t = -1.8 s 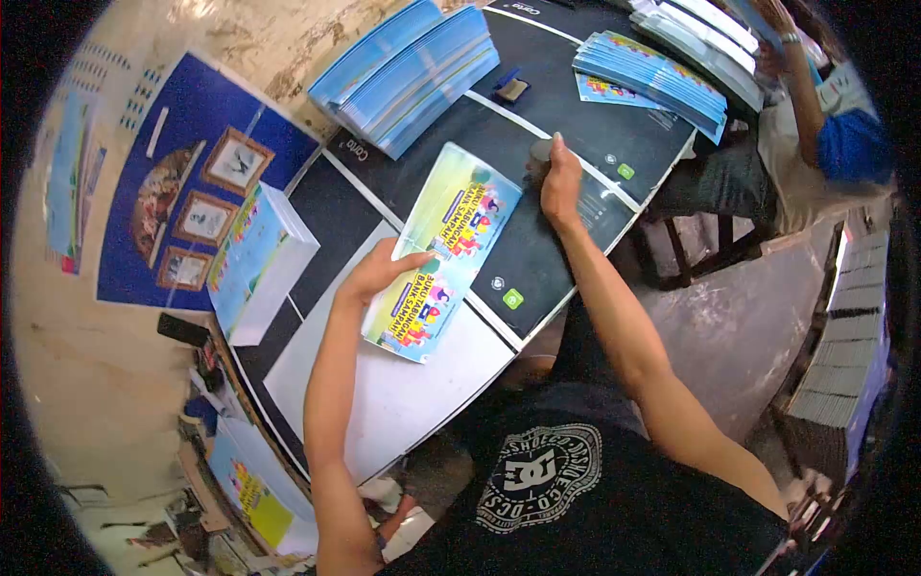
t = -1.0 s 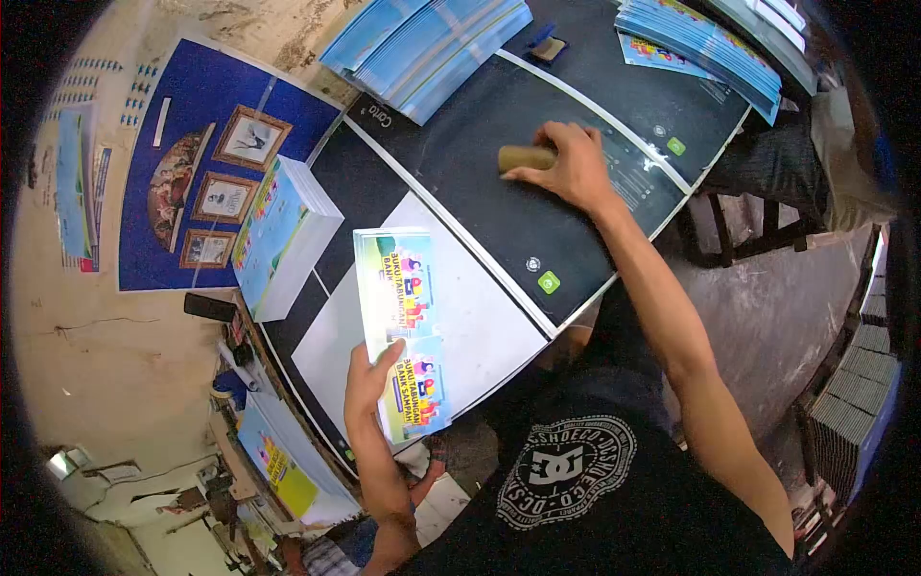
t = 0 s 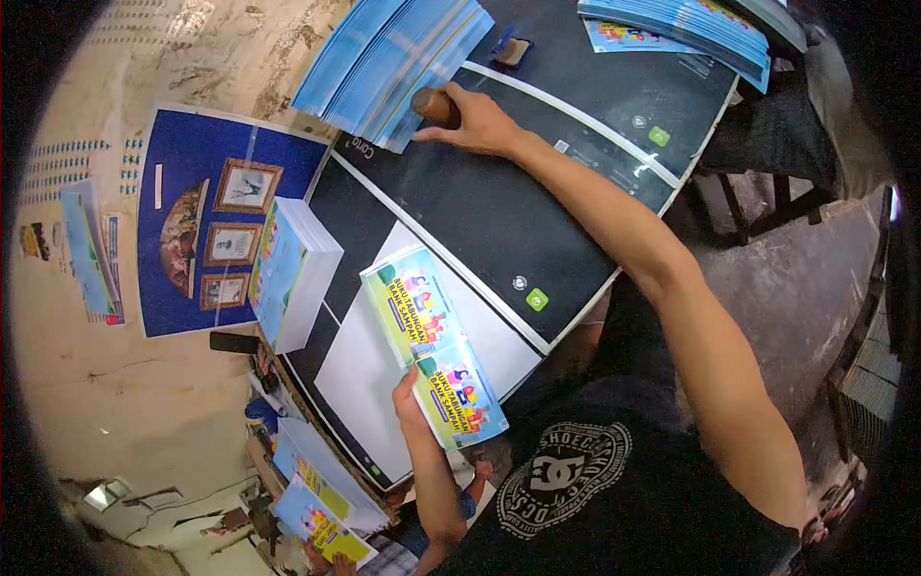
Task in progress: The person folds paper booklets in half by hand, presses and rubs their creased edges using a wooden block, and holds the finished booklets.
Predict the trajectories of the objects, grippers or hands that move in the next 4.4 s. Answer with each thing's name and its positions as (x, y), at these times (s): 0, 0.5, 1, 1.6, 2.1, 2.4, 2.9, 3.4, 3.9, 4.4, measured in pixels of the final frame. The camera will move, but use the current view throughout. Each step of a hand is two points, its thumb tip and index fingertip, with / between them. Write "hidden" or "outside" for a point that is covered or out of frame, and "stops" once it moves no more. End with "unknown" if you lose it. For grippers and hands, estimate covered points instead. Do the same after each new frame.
stack of folded colorful booklets: (433, 346) (438, 347) (438, 348) (437, 348) (438, 348) (436, 349) (429, 355) (448, 364) (448, 367) (412, 376)
left hand: (410, 365)/(433, 345) (407, 371)/(431, 344) (408, 374)/(433, 345) (415, 377)/(442, 349) (418, 376)/(443, 349) (418, 376)/(444, 348) (420, 382)/(436, 359) (430, 391)/(459, 371) (419, 393)/(448, 371) (389, 403)/(413, 377)
right hand: (424, 129)/(439, 93) (511, 93)/(522, 56) (501, 105)/(512, 63) (568, 80)/(582, 59) (560, 172)/(573, 135) (553, 198)/(561, 191) (479, 328)/(484, 286) (456, 385)/(479, 325) (458, 382)/(467, 353) (511, 334)/(511, 261)

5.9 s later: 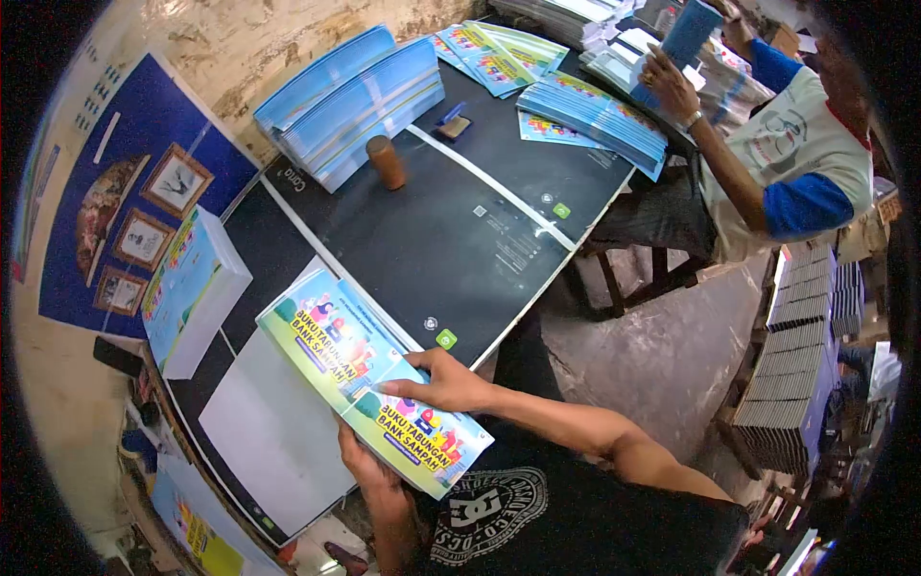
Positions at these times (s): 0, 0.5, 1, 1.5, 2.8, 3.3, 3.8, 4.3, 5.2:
stack of folded colorful booklets: (371, 383) (372, 388) (331, 400) (375, 382) (315, 407) (378, 381) (381, 382) (350, 393) (350, 388)
bunch of folded colorful booklets: hidden hidden (400, 381) hidden (399, 374) (402, 370) (405, 366) (408, 363) (391, 352)
left hand: (337, 413)/(358, 386) (334, 412)/(352, 395) (306, 441)/(320, 403) (335, 409)/(357, 380) (322, 454)/(307, 416) (333, 411)/(360, 382) (348, 423)/(355, 386) (310, 449)/(311, 423) (346, 443)/(335, 395)
right hand: (386, 390)/(389, 386) (388, 386)/(391, 384) (384, 380)/(379, 364) (382, 377)/(396, 373) (391, 380)/(378, 353) (385, 392)/(390, 366) (389, 394)/(390, 371) (392, 393)/(387, 366) (371, 398)/(389, 377)

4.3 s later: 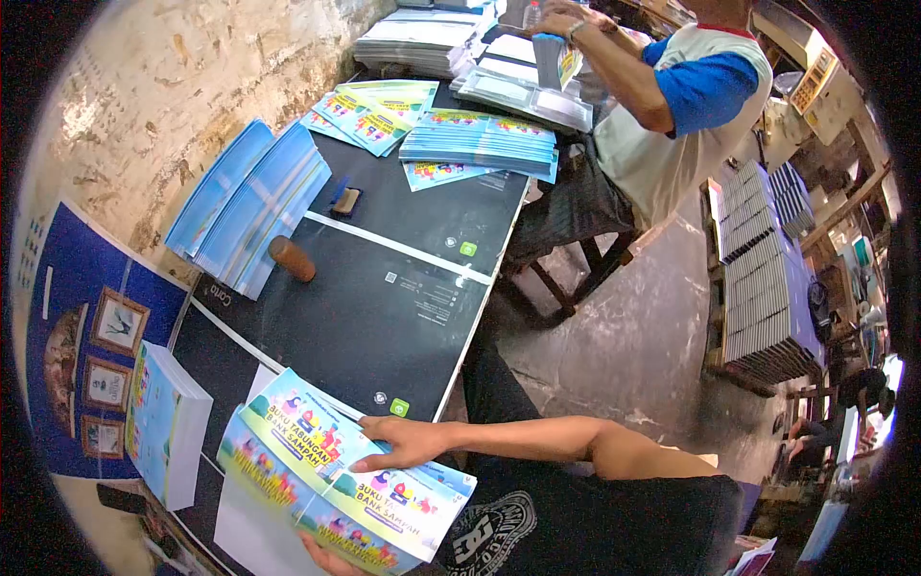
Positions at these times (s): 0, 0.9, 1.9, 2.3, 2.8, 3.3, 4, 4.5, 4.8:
stack of folded colorful booklets: (331, 481) (324, 479) (328, 473) (330, 475) (296, 521) (337, 465) (300, 503) (338, 467) (338, 465)
bunch of folded colorful booklets: (368, 441) (350, 436) (352, 434) (349, 440) (351, 460) (365, 436) (352, 457) (361, 438) (358, 446)
left hand: (317, 540)/(310, 516) (337, 528)/(314, 489) (307, 511)/(323, 475) (309, 509)/(325, 476) (287, 557)/(306, 526) (315, 499)/(331, 466) (308, 548)/(308, 510) (318, 502)/(332, 469) (321, 505)/(325, 470)
right hand: (362, 473)/(352, 448) (346, 483)/(358, 458) (342, 483)/(352, 457) (343, 487)/(345, 465) (359, 467)/(332, 443) (350, 474)/(351, 449) (354, 472)/(336, 457) (353, 476)/(350, 451) (356, 475)/(350, 451)

